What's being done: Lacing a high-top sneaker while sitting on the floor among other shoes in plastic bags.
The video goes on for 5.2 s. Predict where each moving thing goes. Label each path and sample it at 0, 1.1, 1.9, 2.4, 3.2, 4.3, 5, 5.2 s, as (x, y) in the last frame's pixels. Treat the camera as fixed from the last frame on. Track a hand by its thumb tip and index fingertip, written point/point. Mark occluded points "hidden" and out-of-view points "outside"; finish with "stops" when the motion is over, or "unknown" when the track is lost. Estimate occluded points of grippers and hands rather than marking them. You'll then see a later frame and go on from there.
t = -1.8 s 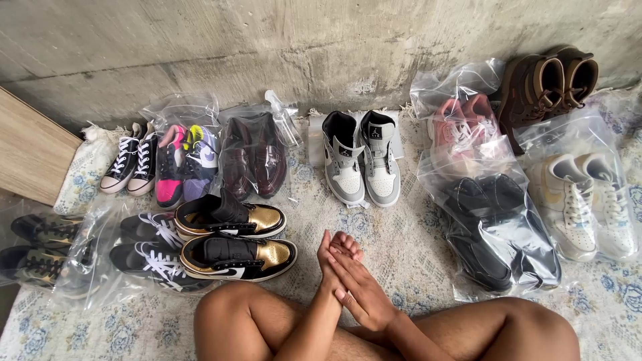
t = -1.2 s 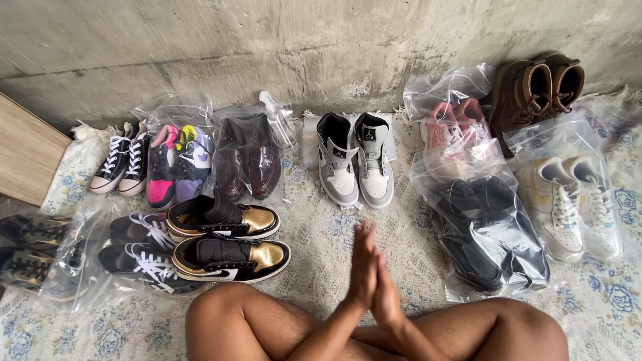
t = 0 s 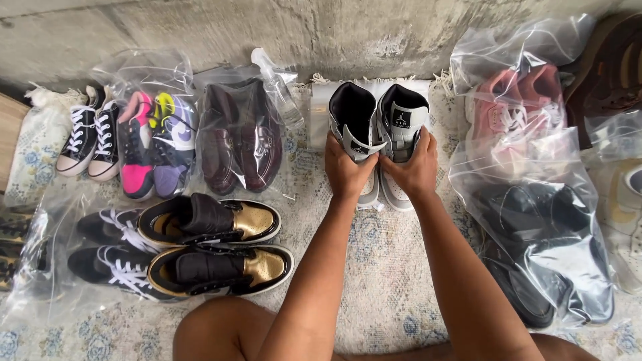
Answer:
grey and white high-top sneaker: (352, 140) (374, 237) (399, 250) (386, 260) (386, 260) (386, 260) (364, 221) (354, 217)
grey and white high-top sneaker: (403, 140) (420, 240) (445, 260) (439, 257) (439, 254) (440, 256) (408, 217) (397, 213)
left hand: (376, 155)/(332, 132) (395, 256)/(367, 234) (408, 279)/(380, 243) (350, 238)/(358, 218) (366, 198)/(369, 200) (344, 232)/(364, 191) (388, 233)/(347, 203) (377, 224)/(336, 201)
right hand: (380, 159)/(423, 126) (392, 249)/(441, 225) (414, 268)/(467, 255) (415, 267)/(459, 250) (414, 265)/(457, 247) (412, 268)/(461, 250) (384, 232)/(427, 209) (373, 226)/(417, 200)

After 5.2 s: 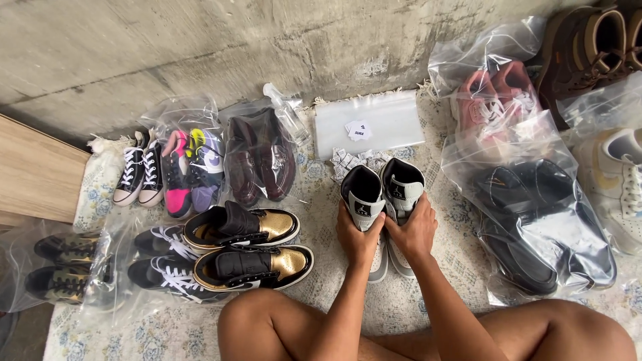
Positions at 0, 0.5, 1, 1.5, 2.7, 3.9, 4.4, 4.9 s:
grey and white high-top sneaker: (403, 206) (407, 218) (407, 218) (407, 218) (407, 218) (407, 218) (408, 214) (415, 216)
left hand: (385, 216)/(345, 198) (358, 229)/(351, 194) (355, 211)/(343, 201) (352, 204)/(339, 197) (394, 194)/(398, 181) (397, 195)/(392, 187) (385, 215)/(335, 185) (361, 205)/(336, 191)
right hand: (382, 219)/(421, 192) (369, 225)/(366, 191) (375, 200)/(369, 183) (379, 198)/(376, 188) (409, 199)/(412, 182) (417, 180)/(413, 178) (399, 216)/(437, 170) (404, 213)/(426, 198)

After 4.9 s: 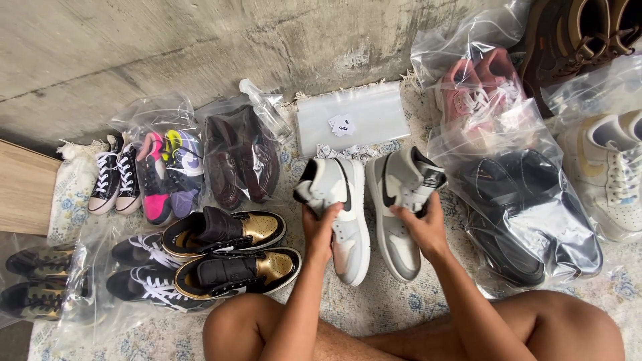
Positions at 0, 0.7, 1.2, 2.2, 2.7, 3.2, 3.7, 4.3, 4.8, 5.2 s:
grey and white high-top sneaker: (339, 216) (340, 229) (337, 238) (357, 230) (347, 243) (345, 240) (325, 239) (332, 230) (325, 240) (326, 242)
grey and white high-top sneaker: (401, 211) (415, 229) (435, 240) (401, 229) (389, 238) stops
left hand: (346, 203)/(321, 188) (317, 213)/(339, 202) (307, 225)/(342, 206) (379, 234)/(342, 212) (385, 257)/(378, 211) (335, 206)/(338, 209) (298, 202)/(310, 199) (320, 207)/(318, 188) (317, 226)/(327, 201) (316, 253)/(329, 235)
right hand: (389, 209)/(411, 193) (432, 221)/(419, 228) (462, 235)/(395, 215) (380, 243)/(420, 212) (387, 229)/(405, 189) (353, 203)/(358, 187) (303, 237)/(294, 205) (354, 206)/(347, 183) (353, 230)/(342, 208) (366, 255)/(356, 232)

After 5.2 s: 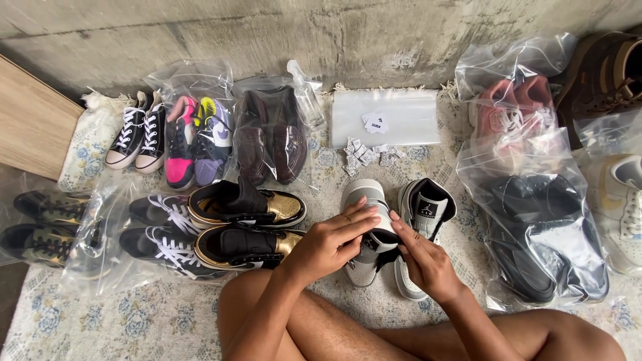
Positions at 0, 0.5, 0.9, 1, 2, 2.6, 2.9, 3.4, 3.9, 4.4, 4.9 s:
grey and white high-top sneaker: (365, 229) (367, 233) (367, 245) (366, 238) (394, 243) (381, 239) (366, 233) (341, 220) (347, 224) (349, 227) (353, 225)
left hand: (357, 238)/(376, 221) (353, 210)/(349, 201) (344, 217)/(345, 214) (341, 217)/(341, 206) (385, 256)/(378, 193) (376, 238)/(370, 194) (374, 222)/(358, 205) (354, 254)/(323, 209) (329, 223)/(346, 216) (338, 220)/(352, 212) (348, 207)/(359, 197)
right hand: (399, 247)/(396, 223) (389, 233)/(402, 196) (407, 212)/(410, 188) (390, 212)/(406, 183) (423, 235)/(421, 197) (394, 237)/(406, 199) (363, 251)/(385, 202) (360, 287)/(350, 249) (377, 238)/(381, 187) (376, 237)/(387, 190) (379, 219)/(397, 176)

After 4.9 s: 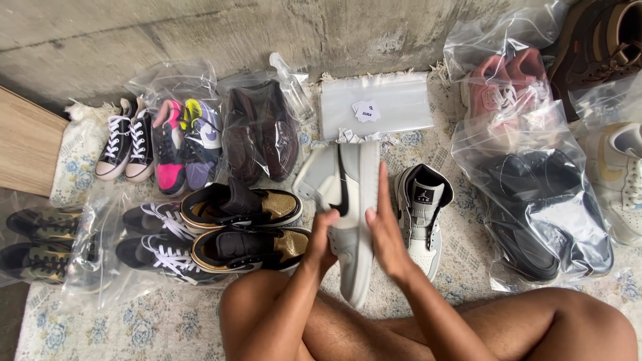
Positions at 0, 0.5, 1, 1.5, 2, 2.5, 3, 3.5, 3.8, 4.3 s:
grey and white high-top sneaker: (343, 216) (376, 221) (373, 251) (369, 242) (361, 240) (375, 248) (376, 233) (370, 220) (382, 224) (383, 207)
left hand: (337, 197)/(348, 186) (358, 211)/(293, 172) (384, 201)/(369, 188) (318, 201)/(345, 204) (315, 197)/(341, 180) (355, 195)/(366, 163) (348, 192)/(361, 189) (340, 204)/(335, 170) (327, 191)/(336, 165) (356, 213)/(337, 169)
right hand: (366, 207)/(382, 162) (405, 188)/(424, 154) (366, 225)/(380, 181) (402, 192)/(394, 157) (381, 190)/(376, 165) (416, 195)/(380, 202) (440, 181)/(409, 175) (375, 255)/(401, 188) (405, 227)/(384, 205) (407, 207)/(393, 190)

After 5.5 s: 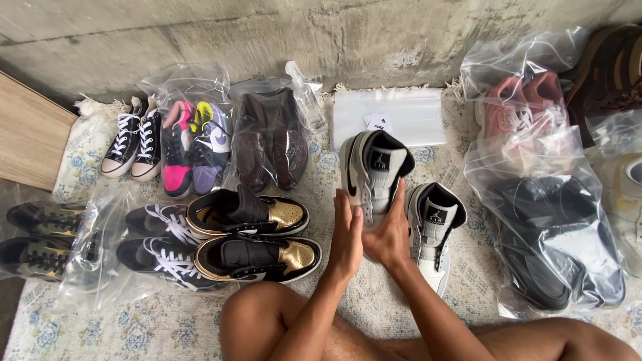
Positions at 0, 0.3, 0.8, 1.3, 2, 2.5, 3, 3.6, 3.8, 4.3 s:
grey and white high-top sneaker: (375, 186) (362, 162) (359, 147) (359, 132) (366, 140) stops
grey and white high-top sneaker: (433, 239) (433, 239) (433, 239) (433, 239) (433, 239) (433, 239) (427, 244) (409, 238) (404, 239) (407, 243)
left hand: (358, 205)/(345, 191) (351, 199)/(339, 195) (361, 188)/(347, 170) (349, 148)/(341, 142) (356, 170)/(343, 163) (409, 231)/(372, 213) (441, 252)/(416, 218) (396, 219)/(400, 210) (392, 219)/(399, 214) (402, 226)/(407, 222)
right hand: (350, 224)/(400, 180) (350, 197)/(392, 149) (353, 175)/(378, 153) (350, 159)/(377, 135) (357, 217)/(366, 183) (446, 240)/(472, 237) (436, 234)/(441, 223) (441, 241)/(434, 237) (430, 246)/(453, 228) (415, 262)/(449, 214)

